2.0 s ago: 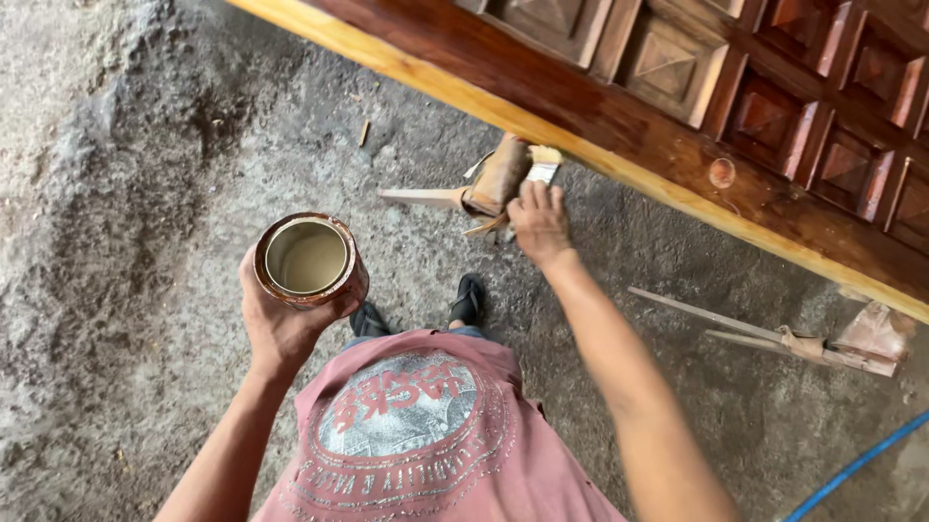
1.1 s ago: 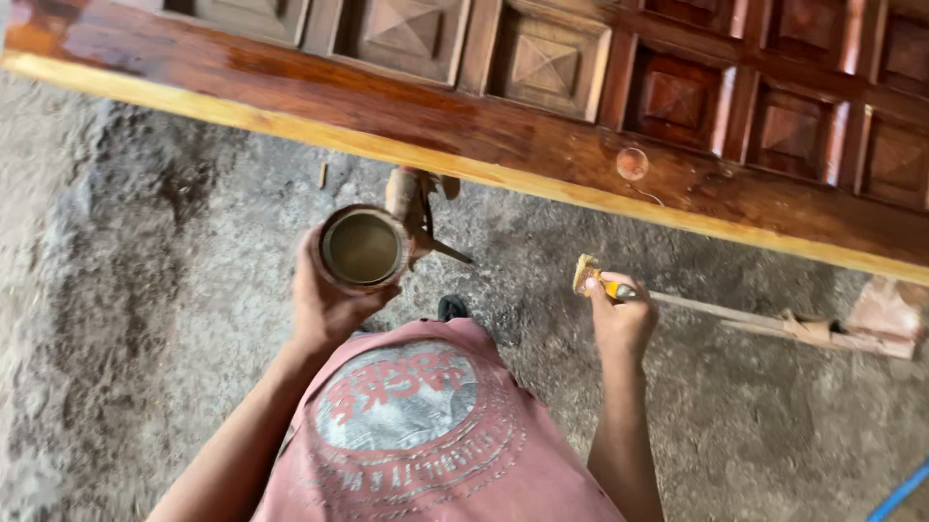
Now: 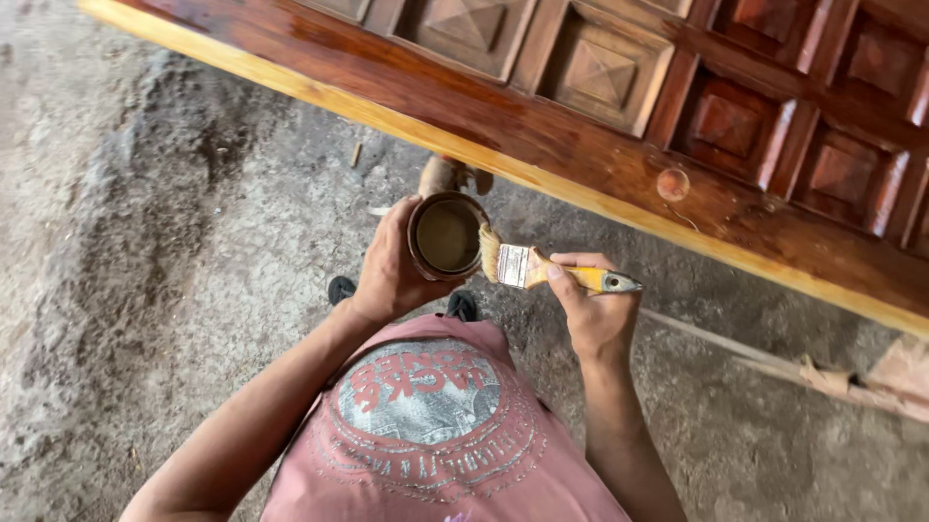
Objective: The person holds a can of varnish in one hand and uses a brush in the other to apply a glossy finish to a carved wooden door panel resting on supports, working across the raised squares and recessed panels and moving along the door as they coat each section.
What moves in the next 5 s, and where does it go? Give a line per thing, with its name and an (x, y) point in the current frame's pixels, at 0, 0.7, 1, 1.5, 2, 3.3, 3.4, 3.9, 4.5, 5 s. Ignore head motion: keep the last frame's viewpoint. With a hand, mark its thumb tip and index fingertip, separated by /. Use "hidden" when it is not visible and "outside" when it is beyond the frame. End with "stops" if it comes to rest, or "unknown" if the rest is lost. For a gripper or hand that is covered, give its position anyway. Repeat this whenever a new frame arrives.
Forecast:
open red varnish can: (447, 238) (394, 256) (347, 253) (322, 255) (333, 250) (320, 202) (342, 204) (428, 216) (457, 210) (465, 230)
yellow-handled paintbrush: (555, 271) (637, 235) (565, 211) (470, 227) (556, 252) (464, 183) (499, 184) (649, 260) (574, 251) (600, 268)
left hand: (463, 277)/(416, 198) (425, 298)/(364, 226) (383, 292)/(317, 228) (364, 285)/(291, 230) (372, 287)/(300, 224) (334, 254)/(301, 165) (364, 256)/(321, 164) (452, 270)/(400, 176) (478, 265)/(430, 172) (489, 280)/(437, 188)
right hand: (555, 268)/(559, 258) (628, 232)/(625, 237) (558, 214)/(558, 221) (467, 248)/(474, 262) (544, 257)/(546, 260) (460, 192)/(466, 185) (497, 188)/(500, 181) (645, 270)/(648, 266) (581, 261)/(575, 253) (597, 275)/(597, 269)

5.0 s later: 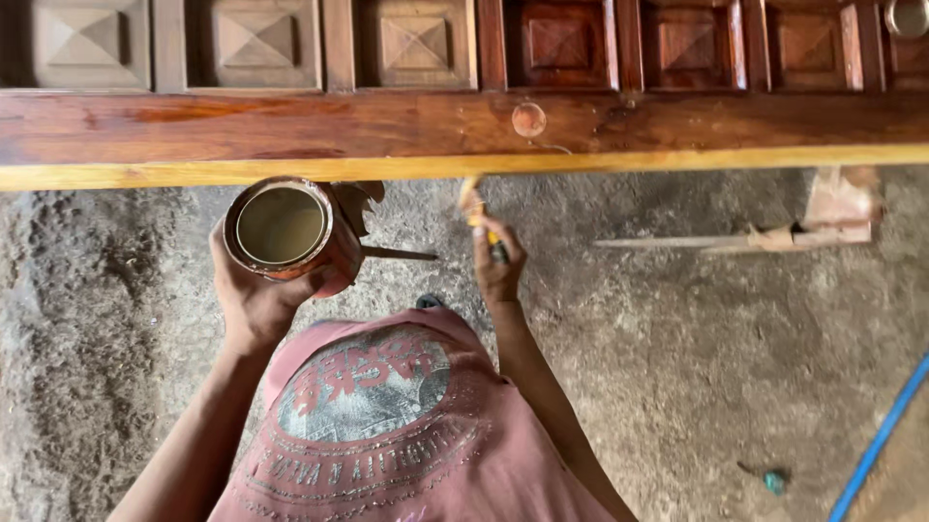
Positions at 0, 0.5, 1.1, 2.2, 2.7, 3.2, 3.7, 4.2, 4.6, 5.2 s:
open red varnish can: (289, 233) (339, 229) (401, 247) (595, 163) (589, 168) (566, 177) (565, 175) (506, 199) (478, 214) (413, 237)
yellow-handled paintbrush: (483, 219) (648, 295) (404, 263) (767, 207) (677, 189) (613, 209) (578, 211) (590, 210) (740, 169) (482, 201)
left hand: (333, 270)/(245, 205) (369, 276)/(291, 190) (405, 293)/(364, 202) (622, 214)/(569, 127) (614, 215)/(559, 131) (596, 222)/(536, 144) (594, 224)/(537, 141) (545, 237)/(465, 174) (517, 247)/(435, 192) (451, 261)/(376, 223)
right hand: (483, 226)/(481, 221) (650, 292)/(657, 286) (392, 265)/(401, 256) (791, 215)/(790, 215) (677, 190)/(674, 186) (627, 211)/(617, 211) (580, 214)/(576, 206) (587, 217)/(589, 216) (728, 172)/(723, 173) (487, 218)/(485, 213)

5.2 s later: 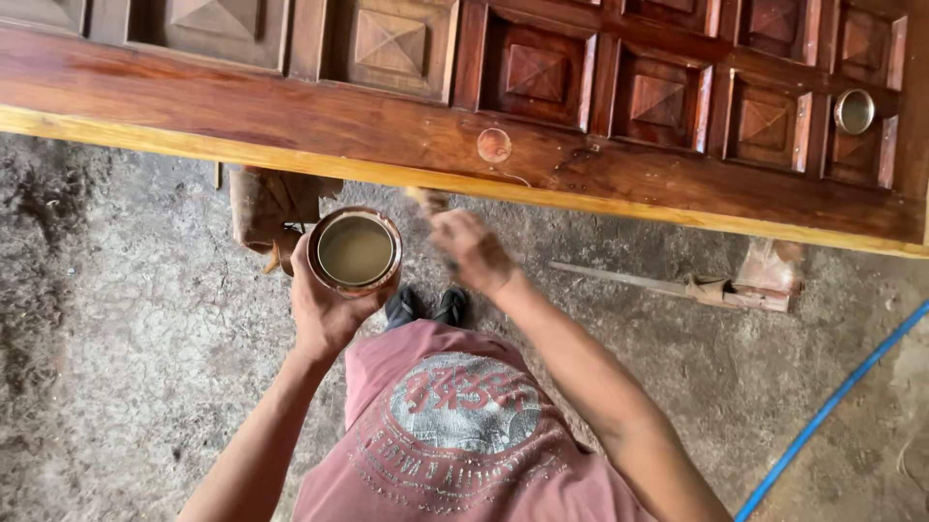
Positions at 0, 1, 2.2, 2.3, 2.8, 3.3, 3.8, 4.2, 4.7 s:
open red varnish can: (356, 251) (558, 259) (649, 252) (658, 251) (699, 249) (672, 253) (657, 261) (694, 265) (723, 273)
yellow-handled paintbrush: (437, 220) (755, 278) (771, 281) (730, 273) (726, 268) (819, 258) (790, 251) (760, 267) (793, 281)
left hand: (391, 281)/(319, 231) (581, 293)/(531, 228) (668, 287)/(631, 225) (676, 286)/(640, 224) (708, 287)/(688, 218) (686, 290)/(656, 226) (675, 298)/(633, 234) (707, 304)/(679, 236) (731, 313)/(713, 242)
right hand: (439, 238)/(438, 232) (760, 283)/(764, 278) (761, 276)/(764, 272) (725, 270)/(728, 266) (715, 275)/(716, 270) (816, 257)/(813, 253) (799, 253)/(799, 253) (762, 270)/(766, 265) (807, 291)/(798, 292)

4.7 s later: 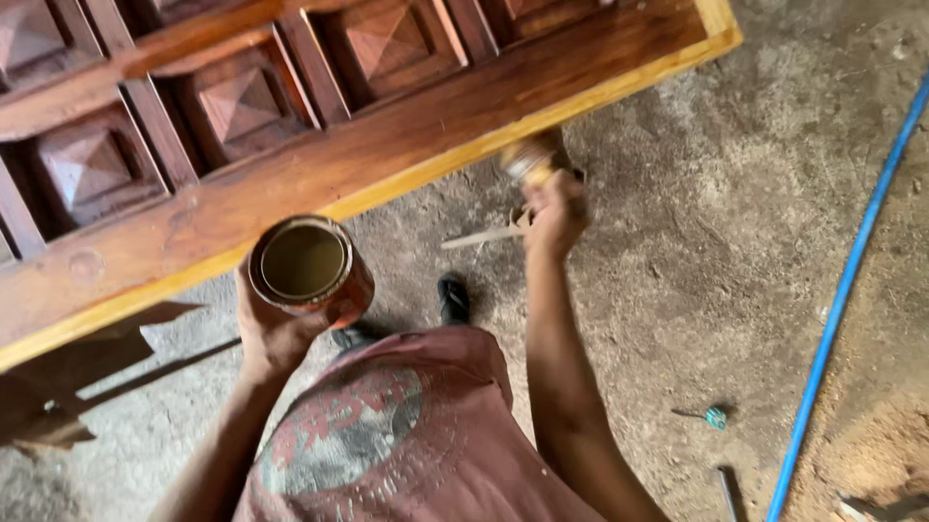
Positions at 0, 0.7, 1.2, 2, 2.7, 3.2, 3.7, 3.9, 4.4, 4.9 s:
open red varnish can: (309, 270) (300, 262) (267, 239) (415, 176) (510, 146) (516, 126) (459, 142) (448, 148) (475, 139) (493, 143)
yellow-handled paintbrush: (540, 173) (475, 186) (522, 125) (650, 121) (599, 145) (701, 139) (537, 142) (652, 89) (678, 138) (644, 127)
left hand: (348, 306)/(276, 244) (337, 299)/(265, 235) (306, 269)/(228, 214) (443, 228)/(378, 138) (533, 192)/(467, 96) (537, 180)/(483, 78) (499, 181)/(427, 106) (487, 189)/(413, 120) (508, 189)/(443, 102) (527, 188)/(467, 97)
right hand: (558, 176)/(558, 180) (472, 188)/(472, 185) (504, 131)/(515, 136) (654, 111)/(659, 109) (602, 137)/(607, 140) (761, 128)/(740, 137) (545, 138)/(545, 142) (663, 80)/(659, 87) (682, 140)/(671, 140) (652, 135)/(645, 135)

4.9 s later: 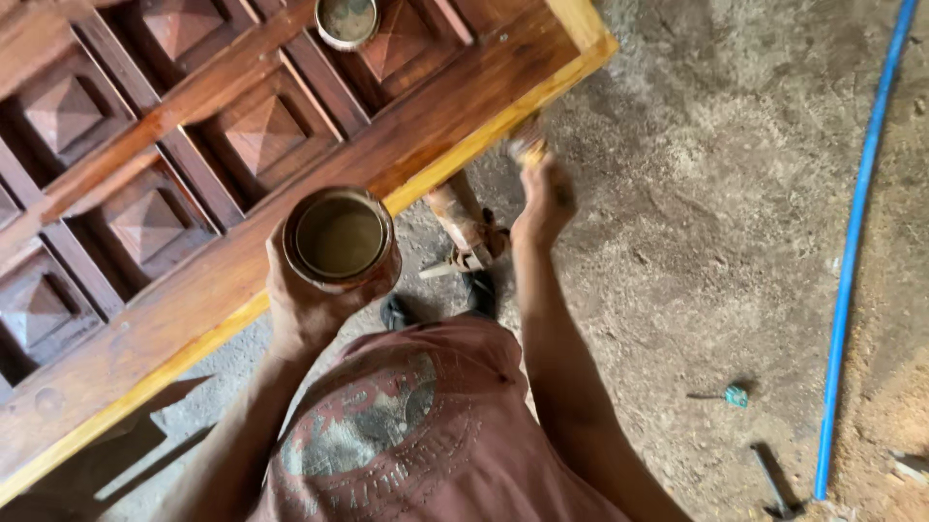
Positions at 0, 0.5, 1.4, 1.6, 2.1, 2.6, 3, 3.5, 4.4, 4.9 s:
open red varnish can: (341, 244) (342, 237) (319, 243) (308, 251) (272, 298) (184, 420) outside outside outside outside
yellow-handled paintbrush: (537, 157) (546, 158) (572, 110) (626, 83) (519, 174) (247, 329) outside outside outside outside
left hand: (388, 275)/(301, 209) (393, 272)/(330, 210) (366, 275)/(277, 223) (361, 278)/(266, 229) (321, 319)/(235, 288) (239, 428)/(129, 436) outside outside outside outside
right hand: (546, 164)/(541, 164) (553, 151)/(554, 144) (582, 106)/(581, 98) (647, 90)/(646, 85) (523, 169)/(524, 162) (244, 331)/(239, 314) outside outside outside outside

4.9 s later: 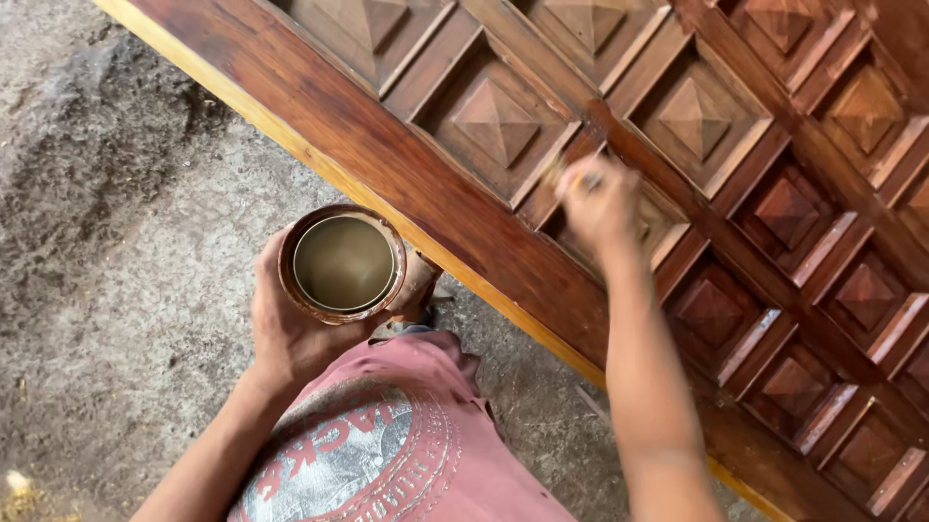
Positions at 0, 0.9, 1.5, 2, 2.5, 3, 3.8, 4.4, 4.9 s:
open red varnish can: (343, 264) (367, 251) (371, 246) (381, 251) (379, 245) (399, 247) (392, 246) (391, 251) (402, 261)
yellow-handled paintbrush: (576, 180) (549, 214) (627, 279) (598, 206) (604, 235) (641, 186) (622, 179) (653, 194) (623, 176)
left hand: (388, 310)/(300, 226) (404, 300)/(329, 210) (400, 299)/(333, 203) (414, 300)/(350, 209) (411, 291)/(347, 202) (432, 295)/(371, 204) (423, 295)/(352, 203) (424, 299)/(358, 210) (429, 315)/(370, 221)
right hand: (567, 182)/(562, 185) (546, 205)/(550, 208) (605, 281)/(604, 272) (585, 204)/(583, 208) (589, 226)/(595, 223) (639, 187)/(640, 182) (604, 180)/(609, 190) (649, 201)/(643, 196) (616, 175)/(621, 174)

